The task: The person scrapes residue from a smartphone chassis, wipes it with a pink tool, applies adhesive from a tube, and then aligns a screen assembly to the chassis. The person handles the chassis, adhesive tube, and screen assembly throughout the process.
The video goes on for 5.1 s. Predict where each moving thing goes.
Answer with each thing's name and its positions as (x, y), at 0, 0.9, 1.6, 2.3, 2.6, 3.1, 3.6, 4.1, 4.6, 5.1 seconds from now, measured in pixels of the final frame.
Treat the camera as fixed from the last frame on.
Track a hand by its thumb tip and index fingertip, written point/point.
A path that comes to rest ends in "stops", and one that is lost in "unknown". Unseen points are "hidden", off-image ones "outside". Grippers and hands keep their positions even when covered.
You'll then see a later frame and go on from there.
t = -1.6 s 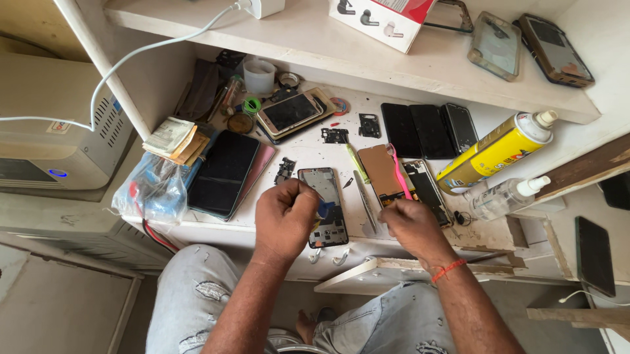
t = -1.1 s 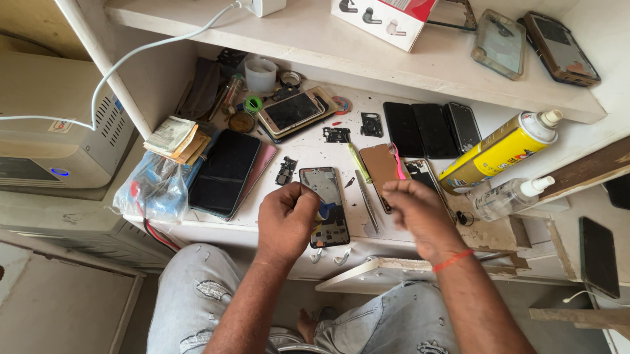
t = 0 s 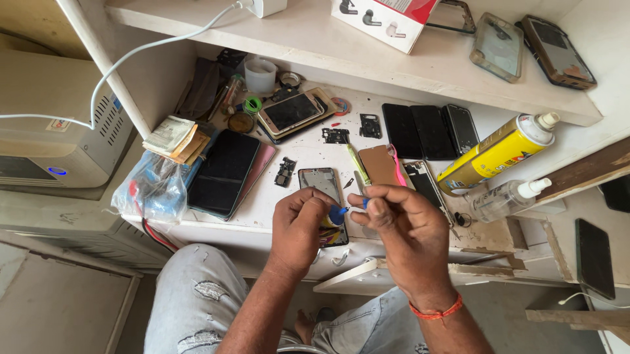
yellow adhesive tube with blue nozzle: (328, 219) (330, 222) (332, 222) (333, 223) (333, 222) (316, 206) (281, 120) (250, 122) stops
left hand: (322, 205)/(335, 212) (324, 206)/(336, 214) (326, 205)/(337, 215) (326, 206)/(336, 215) (323, 205)/(331, 216) (303, 192)/(314, 201) (290, 137)/(277, 110) (286, 174)/(271, 158) (284, 217)/(275, 205) (263, 197)/(270, 196)
right hand: (374, 204)/(366, 191) (370, 204)/(364, 199) (378, 203)/(371, 197) (371, 204)/(365, 200) (357, 211)/(355, 204) (366, 217)/(347, 252) (346, 244)/(337, 275) (360, 246)/(351, 253) (397, 214)/(404, 199) (383, 200)/(409, 192)

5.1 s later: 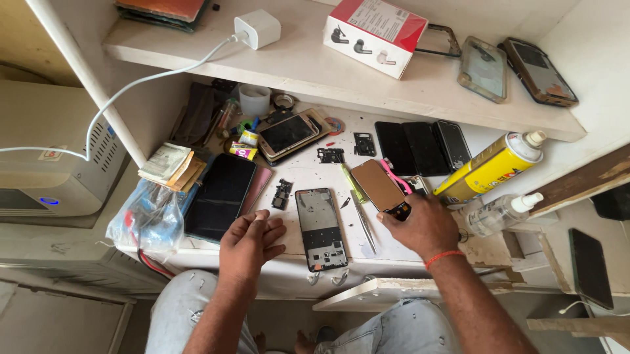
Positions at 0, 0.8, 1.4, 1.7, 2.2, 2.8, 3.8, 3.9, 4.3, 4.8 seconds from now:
black screen assembly with copper back: (381, 189) (384, 230) (388, 249) (413, 231) (376, 206) (376, 209) (337, 218) (333, 218) (332, 216) (326, 217)
left hand: (260, 218)/(267, 216) (317, 259)/(334, 259) (333, 286)/(338, 298) (270, 239)/(279, 239) (283, 200)/(296, 204) (297, 198)/(319, 207) (292, 196)/(321, 202) (294, 196)/(324, 202) stops
right hand: (380, 216)/(405, 207) (407, 256)/(390, 260) (393, 288)/(376, 264) (412, 248)/(393, 245) (383, 214)/(372, 223) (380, 215)/(360, 222) (357, 231)/(350, 233) (357, 229)/(349, 230) (364, 229)/(359, 230) (363, 229)/(354, 228)

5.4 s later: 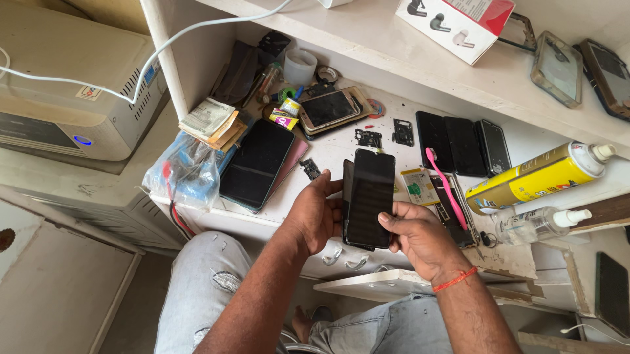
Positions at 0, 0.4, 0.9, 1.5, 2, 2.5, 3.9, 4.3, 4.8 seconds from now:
black screen assembly with copper back: (371, 199) (369, 199) (367, 199) (365, 200) (364, 200) (364, 200) (360, 201) (357, 202) (355, 201)
left hand: (326, 172)/(351, 186) (326, 172)/(351, 184) (328, 173)/(351, 183) (336, 180)/(354, 188) (340, 192)/(355, 185) (340, 195)/(352, 181) (338, 192)/(344, 183) (339, 194)/(343, 184) (338, 198)/(351, 182)
right hand: (383, 216)/(375, 213) (382, 215)/(375, 214) (380, 214)/(373, 212) (377, 213)/(372, 213) (377, 212)/(372, 213) (377, 211)/(371, 212) (372, 212)/(369, 214) (366, 212)/(368, 216) (361, 215)/(374, 191)

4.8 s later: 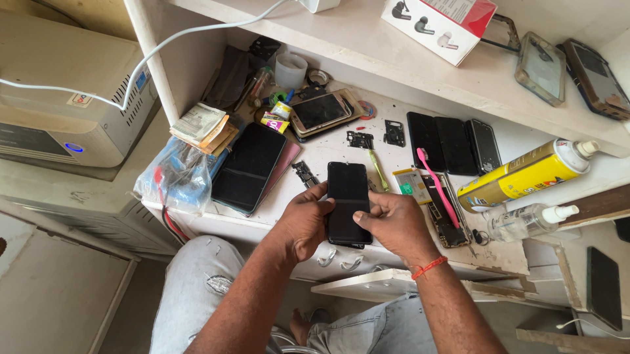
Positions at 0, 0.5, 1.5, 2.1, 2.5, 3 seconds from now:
smartphone chassis: (348, 205) (344, 203) (343, 206) (347, 223) (352, 229) (370, 201)
black screen assembly with copper back: (348, 203) (345, 202) (343, 205) (347, 222) (352, 229) (369, 210)
left hand: (332, 200)/(344, 183) (329, 197)/(343, 181) (336, 201)/(341, 184) (333, 197)/(344, 197) (335, 193)/(350, 200) (361, 196)/(368, 191)
right hand: (355, 216)/(367, 192) (352, 214)/(361, 190) (364, 217)/(363, 223) (370, 192)/(364, 199) (374, 191)/(368, 192) (389, 200)/(387, 182)

